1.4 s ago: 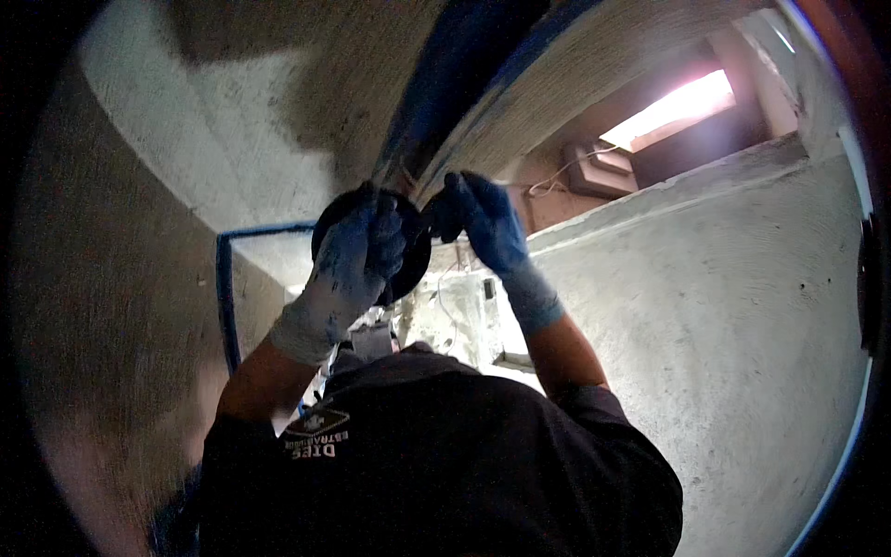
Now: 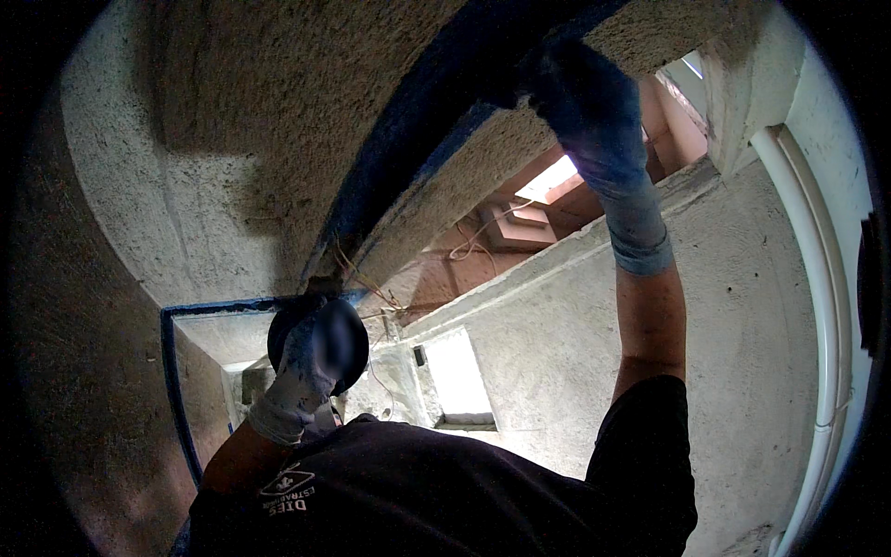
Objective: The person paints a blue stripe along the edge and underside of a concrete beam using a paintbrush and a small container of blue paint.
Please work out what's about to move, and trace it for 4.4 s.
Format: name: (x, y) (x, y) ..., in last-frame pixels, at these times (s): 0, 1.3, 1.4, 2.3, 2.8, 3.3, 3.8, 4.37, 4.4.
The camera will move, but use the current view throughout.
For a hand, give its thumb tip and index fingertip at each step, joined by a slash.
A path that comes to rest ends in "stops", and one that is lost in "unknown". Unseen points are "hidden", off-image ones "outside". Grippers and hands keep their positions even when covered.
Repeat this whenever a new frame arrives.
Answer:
blue-stained paintbrush: (518, 84) (511, 113) (534, 67) (554, 43) (576, 30) (577, 48) (539, 83) (605, 29) (595, 33)
left hand: (326, 302)/(322, 318) (315, 310)/(309, 322) (318, 310)/(312, 322) (304, 303)/(306, 320) (310, 304)/(312, 319) (305, 307)/(306, 322) (307, 309)/(306, 326) stops
right hand: (545, 80)/(541, 65) (534, 117)/(530, 121) (545, 58)/(543, 59) (553, 24)/(563, 13) (560, 23)/(567, 8) (608, 48)/(605, 22) (557, 95)/(557, 81) (614, 32)/(617, 31) (614, 31)/(617, 32)

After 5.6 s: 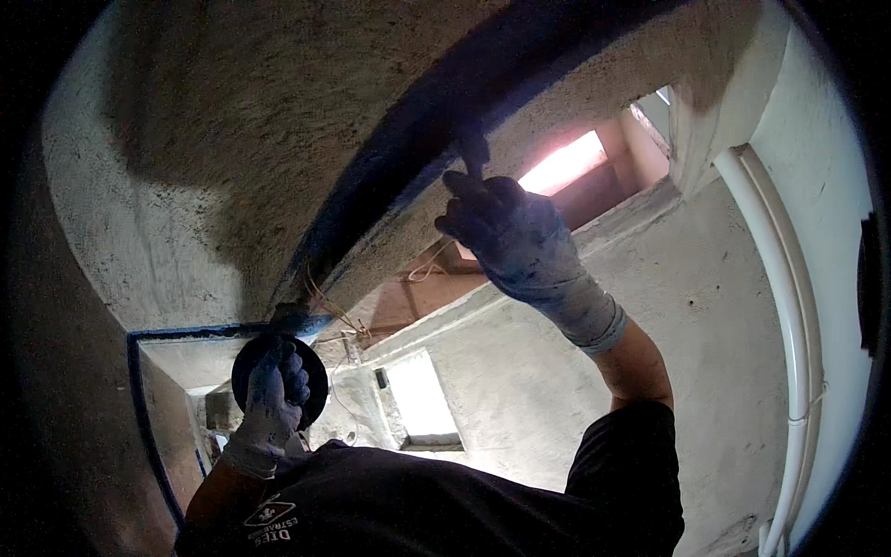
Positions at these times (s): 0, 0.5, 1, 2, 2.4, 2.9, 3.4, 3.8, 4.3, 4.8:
small black paint bucket: (280, 383) (289, 378) (287, 378) (297, 384) (346, 376) (366, 366) (359, 373) (344, 386) (334, 387) (327, 397)
blue-stained paintbrush: (475, 162) (453, 158) (489, 133) (401, 283) (333, 351) (378, 355) (444, 236) (455, 159) (506, 119) (523, 102)
left hand: (273, 352)/(288, 350) (291, 340)/(286, 357) (290, 341)/(289, 357) (284, 344)/(285, 367) (315, 325)/(328, 349) (336, 326)/(348, 344) (328, 334)/(336, 357) (307, 347)/(317, 371) (295, 353)/(308, 374) (292, 357)/(304, 377)
right hand: (471, 229)/(448, 214) (452, 229)/(423, 207) (470, 200)/(442, 182) (452, 281)/(430, 284) (339, 369)/(330, 356) (387, 368)/(372, 362) (469, 244)/(455, 238) (462, 168)/(458, 159) (521, 136)/(507, 127) (543, 106)/(525, 96)

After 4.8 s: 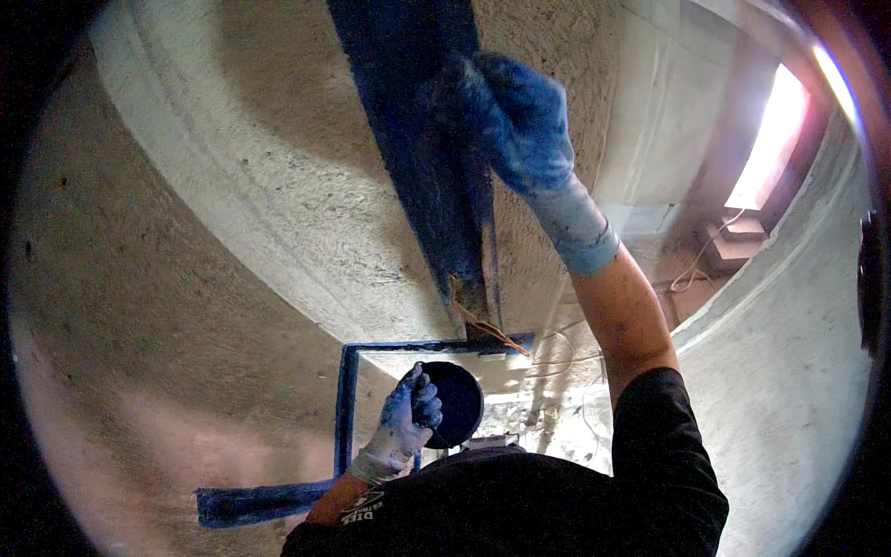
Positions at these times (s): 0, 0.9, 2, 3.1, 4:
blue-stained paintbrush: (437, 97) (424, 127) (443, 248) (499, 192) (506, 279)
left hand: (417, 368)/(420, 385) (422, 366)/(423, 385) (424, 364)/(422, 382) (430, 364)/(424, 379) (434, 360)/(432, 376)
right hand: (453, 84)/(449, 85) (433, 118)/(435, 114) (465, 247)/(459, 243) (526, 217)/(523, 209) (514, 303)/(516, 294)

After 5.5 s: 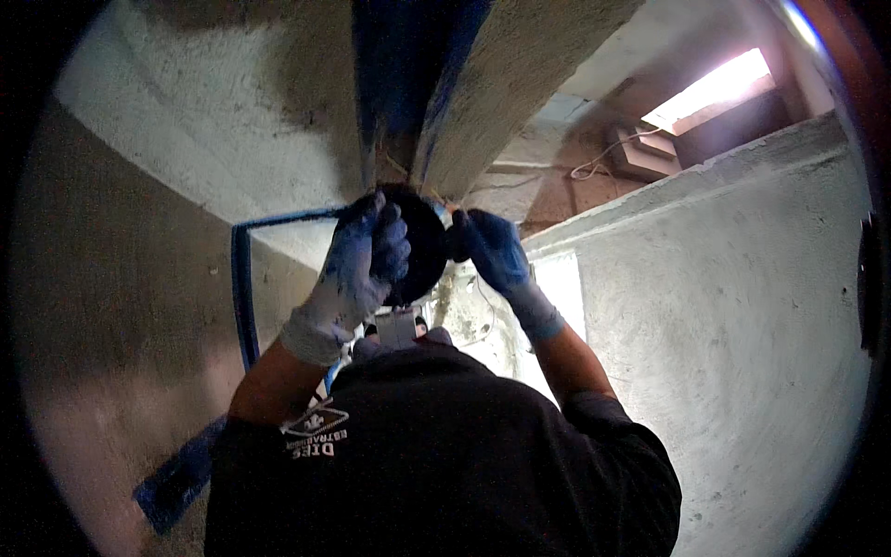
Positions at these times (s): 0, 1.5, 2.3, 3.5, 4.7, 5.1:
small black paint bucket: (394, 244) (372, 266) (377, 264) (373, 256) (361, 258) (341, 270)
blue-stained paintbrush: (443, 244) (454, 139) (531, 18) (422, 221) (402, 148) (389, 151)
left hand: (381, 198)/(385, 219) (354, 224)/(359, 242) (359, 220)/(364, 241) (352, 219)/(360, 237) (345, 216)/(348, 238) (324, 238)/(327, 252)
right hand: (459, 219)/(451, 232) (456, 190)/(460, 185) (523, 87)/(535, 78) (457, 207)/(442, 213) (420, 163)/(420, 156) (395, 177)/(394, 170)

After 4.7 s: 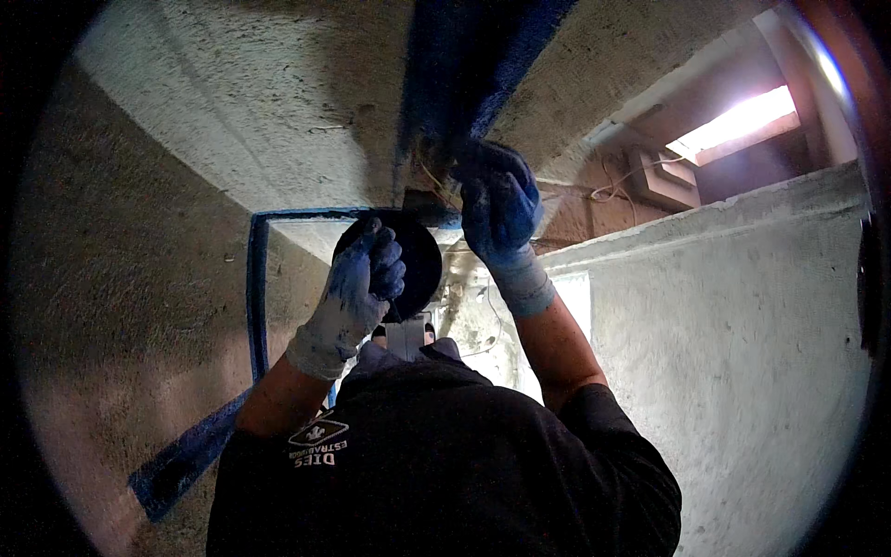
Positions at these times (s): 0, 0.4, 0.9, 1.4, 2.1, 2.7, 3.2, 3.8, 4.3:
small black paint bucket: (388, 266) (366, 275) (353, 274) (350, 280) (360, 277) (369, 284) (380, 283) (401, 279) (413, 261)
blue-stained paintbrush: (445, 162) (428, 161) (414, 178) (426, 172) (467, 230) (537, 224) (533, 228) (395, 279) (442, 268)
left hand: (376, 221)/(378, 245) (352, 240)/(353, 256) (335, 243)/(341, 257) (344, 268)/(344, 250) (344, 244)/(343, 266) (349, 267)/(359, 279) (355, 270)/(364, 282) (375, 253)/(384, 272) (381, 229)/(391, 248)
right hand: (462, 179)/(464, 172) (432, 188)/(432, 181) (414, 214)/(415, 208) (424, 209)/(428, 195) (510, 267)/(491, 267) (546, 178)/(548, 167) (549, 187)/(544, 180) (405, 283)/(404, 280) (449, 270)/(446, 267)

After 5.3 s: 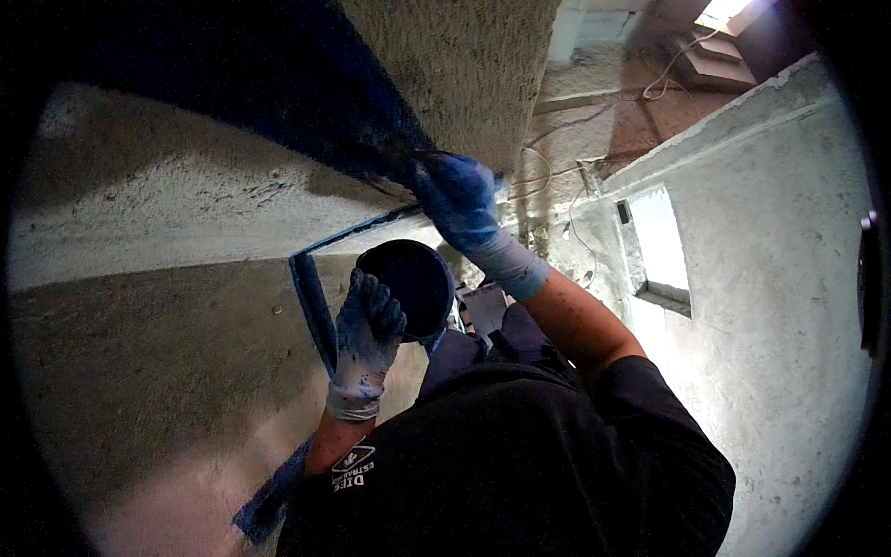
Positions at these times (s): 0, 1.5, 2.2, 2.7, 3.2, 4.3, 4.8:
blue-stained paintbrush: (401, 167) (392, 251) (385, 137) (405, 117) (365, 91) (350, 96) (336, 103)
left hand: (360, 275)/(366, 297) (343, 264)/(355, 264) (335, 267)/(349, 290) (349, 271)/(350, 297) stops
right hand: (409, 172)/(408, 164) (404, 262)/(406, 255) (384, 143)/(397, 137) (395, 106)/(413, 129) (357, 92)/(375, 115) (332, 88)/(350, 96) (353, 75)/(356, 88)

